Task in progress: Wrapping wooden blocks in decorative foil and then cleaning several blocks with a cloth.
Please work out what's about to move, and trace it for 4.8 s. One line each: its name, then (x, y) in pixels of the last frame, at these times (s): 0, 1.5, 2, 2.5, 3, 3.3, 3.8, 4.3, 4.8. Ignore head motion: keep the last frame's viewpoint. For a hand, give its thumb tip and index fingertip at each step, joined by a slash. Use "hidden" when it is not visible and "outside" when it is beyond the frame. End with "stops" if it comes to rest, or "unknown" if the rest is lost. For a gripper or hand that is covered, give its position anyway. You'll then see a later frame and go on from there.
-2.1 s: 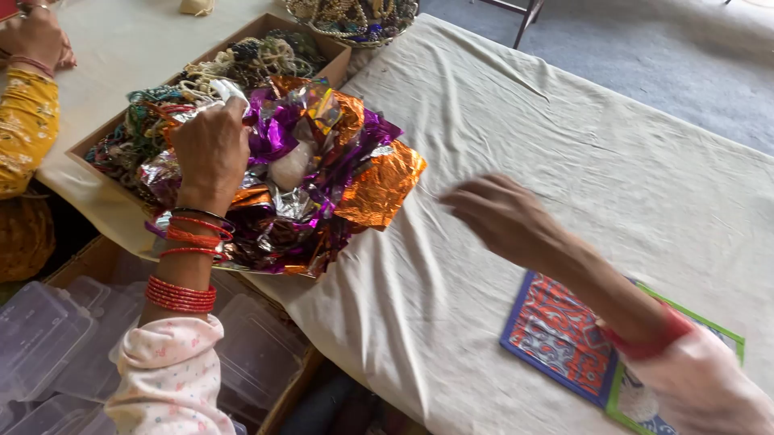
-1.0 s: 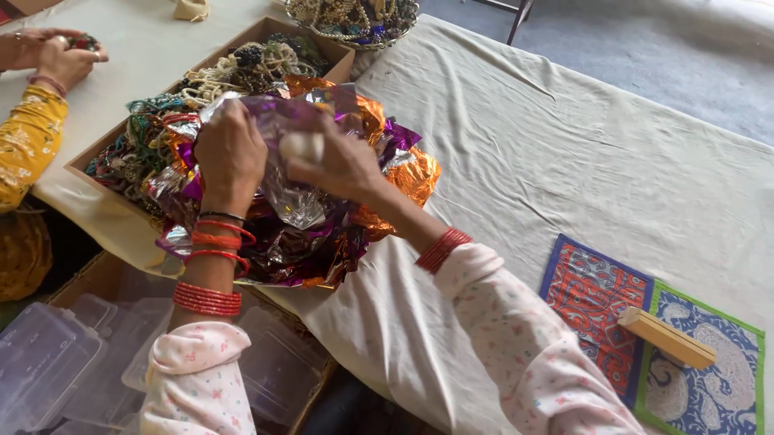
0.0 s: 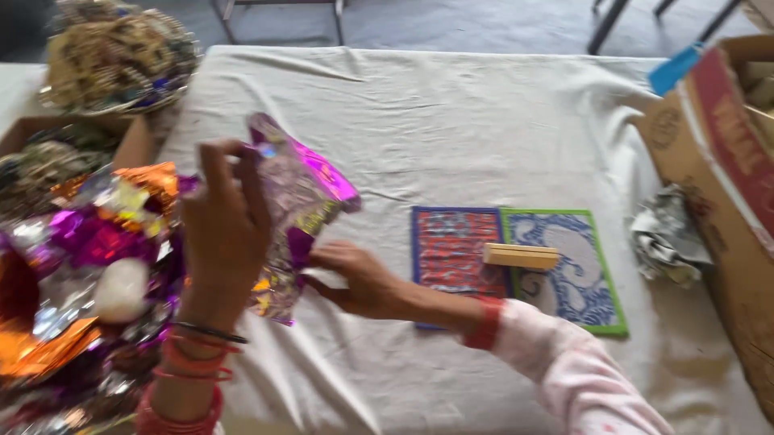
purple and silver foil sheet: (294, 211) (513, 272) (509, 257) (508, 259) (497, 331) (498, 319) (535, 318) (498, 307) (442, 305)
left hand: (250, 155)/(237, 149) (459, 196)/(456, 179) (504, 272)/(508, 267) (484, 317)/(495, 313) (477, 200)/(538, 232) (503, 261)/(486, 265) (518, 253)/(534, 234) (474, 222)/(474, 209) (454, 227)/(441, 223)
right hand: (307, 284)/(296, 268) (582, 335)/(586, 324) (580, 311)/(592, 309) (630, 308)/(651, 307) (593, 330)/(613, 328) (605, 332)/(620, 328) (605, 321)/(601, 289) (580, 348)/(571, 326) (542, 281)/(553, 232)

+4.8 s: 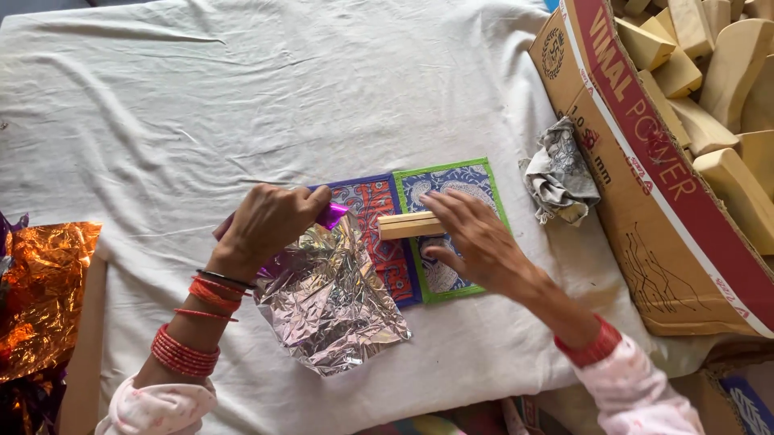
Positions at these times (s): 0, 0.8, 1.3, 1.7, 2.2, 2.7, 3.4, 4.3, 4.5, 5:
purple and silver foil sheet: (327, 294) (400, 249) (391, 226) (389, 223) (390, 233) (396, 229) (401, 231) (404, 232) (402, 239) (401, 240)
grooved wooden block: (412, 225) (476, 161) (482, 165) (482, 165) (482, 165) (482, 165) (482, 165) (482, 165) (482, 165) (451, 161)
left hand: (326, 203)/(311, 202) (423, 166)/(415, 162) (411, 199)/(419, 183) (410, 203)/(424, 177) (401, 190)/(412, 151) (397, 233)/(369, 181) (385, 272)/(350, 188) (422, 299)/(394, 207) (435, 310)/(406, 207) (471, 373)/(465, 281)
right hand: (429, 244)/(429, 191) (467, 182)/(483, 133) (387, 266)/(372, 223) (408, 327)/(378, 298) (395, 253)/(395, 210) (386, 240)/(395, 186) (443, 258)/(456, 200) (457, 266)/(455, 210) (481, 188)/(493, 144) (461, 183)/(464, 143)

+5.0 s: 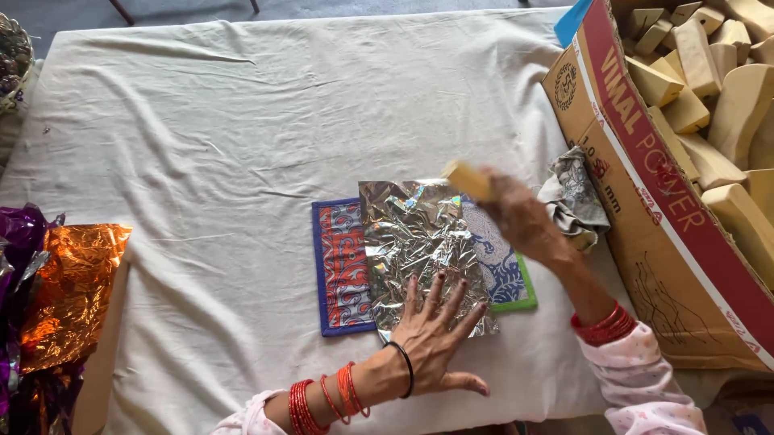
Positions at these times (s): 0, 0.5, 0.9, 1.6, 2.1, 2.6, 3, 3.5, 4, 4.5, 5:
purple and silver foil sheet: (422, 256) (439, 279) (439, 279) (419, 223) (415, 229) (417, 236) (425, 259) (427, 302) (433, 303) stops
grooved wooden block: (472, 182) (423, 223) (433, 219) (426, 248) (421, 242) (409, 190) (415, 208) (419, 246) stops
left hand: (485, 395)/(482, 302) (405, 243)/(406, 216) (388, 206)/(372, 173) (389, 152)/(382, 132) (392, 216)/(390, 197) (380, 153)/(362, 123) (390, 179)/(386, 159) (390, 215)/(396, 200) (398, 219)/(396, 199) (404, 256)/(407, 226) (391, 217)/(386, 199)
right hand: (480, 204)/(485, 166) (438, 237)/(433, 199) (447, 237)/(442, 197) (444, 261)/(433, 220) (437, 258)/(426, 218) (425, 202)/(418, 171) (430, 221)/(420, 187) (438, 265)/(426, 228) (435, 261)/(425, 225) (440, 263)/(433, 214) (441, 265)/(434, 222)

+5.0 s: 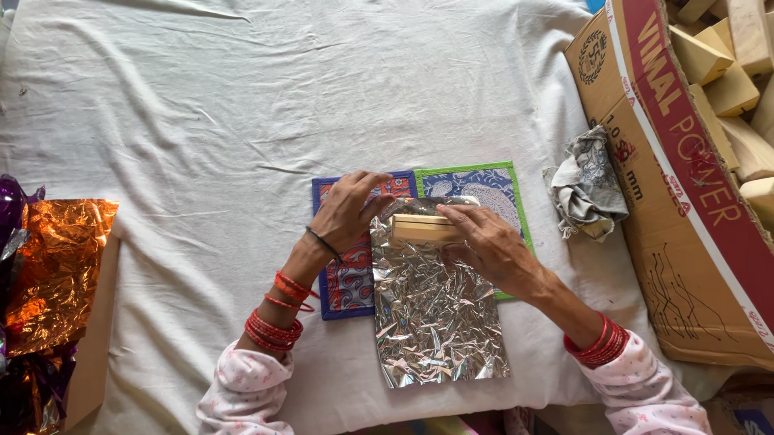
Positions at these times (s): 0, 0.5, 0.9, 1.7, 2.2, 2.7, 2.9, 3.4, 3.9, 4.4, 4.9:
grooved wooden block: (426, 228) (425, 231) (425, 231) (431, 236) (432, 241) (426, 245) hidden hidden hidden hidden hidden
left hand: (393, 200)/(388, 179) (404, 210)/(402, 201) (407, 209)/(405, 196) (415, 233)/(406, 225) (446, 211)/(440, 191) (432, 239)/(425, 228) (436, 248)/(416, 237) (436, 253)/(418, 231) (429, 252)/(440, 221) (430, 257)/(441, 227) (431, 266)/(444, 228)
right hand: (444, 253)/(439, 207) (447, 245)/(433, 211) (442, 249)/(431, 213) (454, 248)/(445, 223) (466, 246)/(447, 229) (468, 249)/(448, 231) (466, 253)/(447, 239) (456, 260)/(450, 235) (448, 261)/(442, 223) (452, 258)/(448, 229) (456, 268)/(449, 238)

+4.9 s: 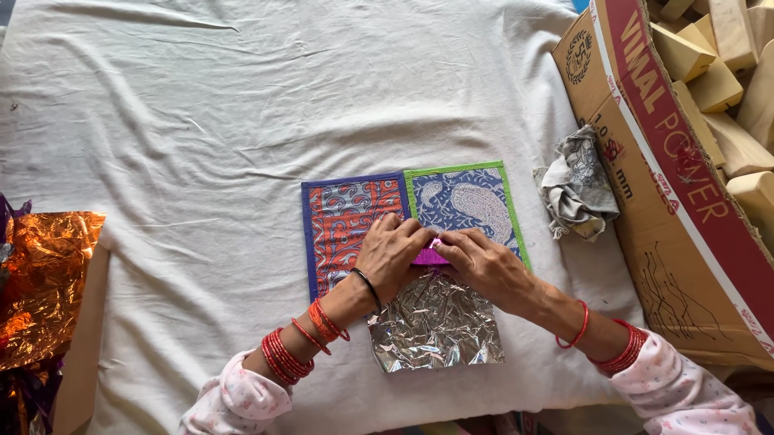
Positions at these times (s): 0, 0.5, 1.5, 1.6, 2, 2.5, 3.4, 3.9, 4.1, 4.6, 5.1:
purple and silver foil sheet: (433, 306) (434, 307) (444, 307) (442, 306) (443, 316) (432, 310) (428, 265) (431, 270) (429, 270) (433, 273) (419, 279)
left hand: (421, 273)/(433, 234) (430, 297)/(430, 237) (424, 286)/(428, 256) (423, 288)/(426, 255) (424, 292)/(433, 259) (414, 296)/(410, 272) (421, 273)/(420, 229) (417, 276)/(408, 259) (416, 279)/(411, 256) (417, 273)/(419, 253) (414, 280)/(413, 241)
right hand: (446, 273)/(437, 244) (454, 270)/(438, 251) (461, 269)/(435, 236) (463, 270)/(432, 241) (455, 285)/(433, 256) (446, 296)/(436, 259) (443, 253)/(437, 237) (449, 286)/(435, 264) (453, 273)/(435, 252) (443, 272)/(431, 248) (451, 280)/(434, 253)

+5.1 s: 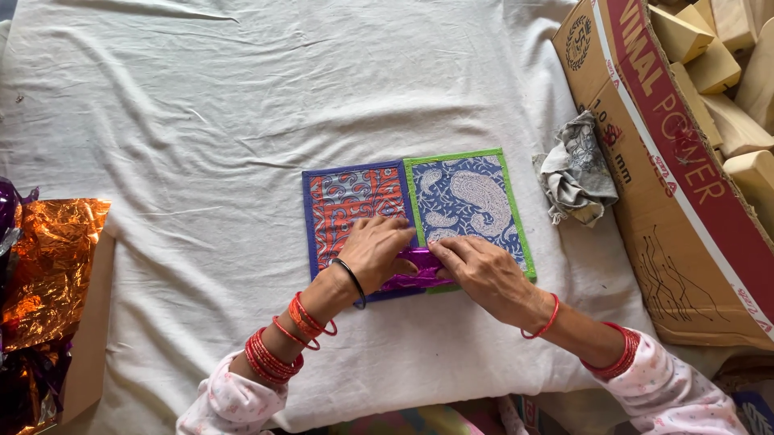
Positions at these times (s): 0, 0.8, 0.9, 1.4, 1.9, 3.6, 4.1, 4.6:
purple and silver foil sheet: (420, 268) (438, 288) (439, 287) (438, 286) (430, 285) stops
left hand: (415, 270)/(414, 231) (413, 296)/(416, 286) (412, 295)/(413, 288) (418, 297)/(422, 282) (415, 309)/(427, 267) (411, 310)/(419, 266) (411, 310)/(420, 266) (412, 302)/(422, 265)
right hand: (451, 270)/(434, 242) (476, 302)/(459, 272) (495, 295)/(478, 276) (445, 313)/(433, 252) (439, 306)/(428, 263) unknown

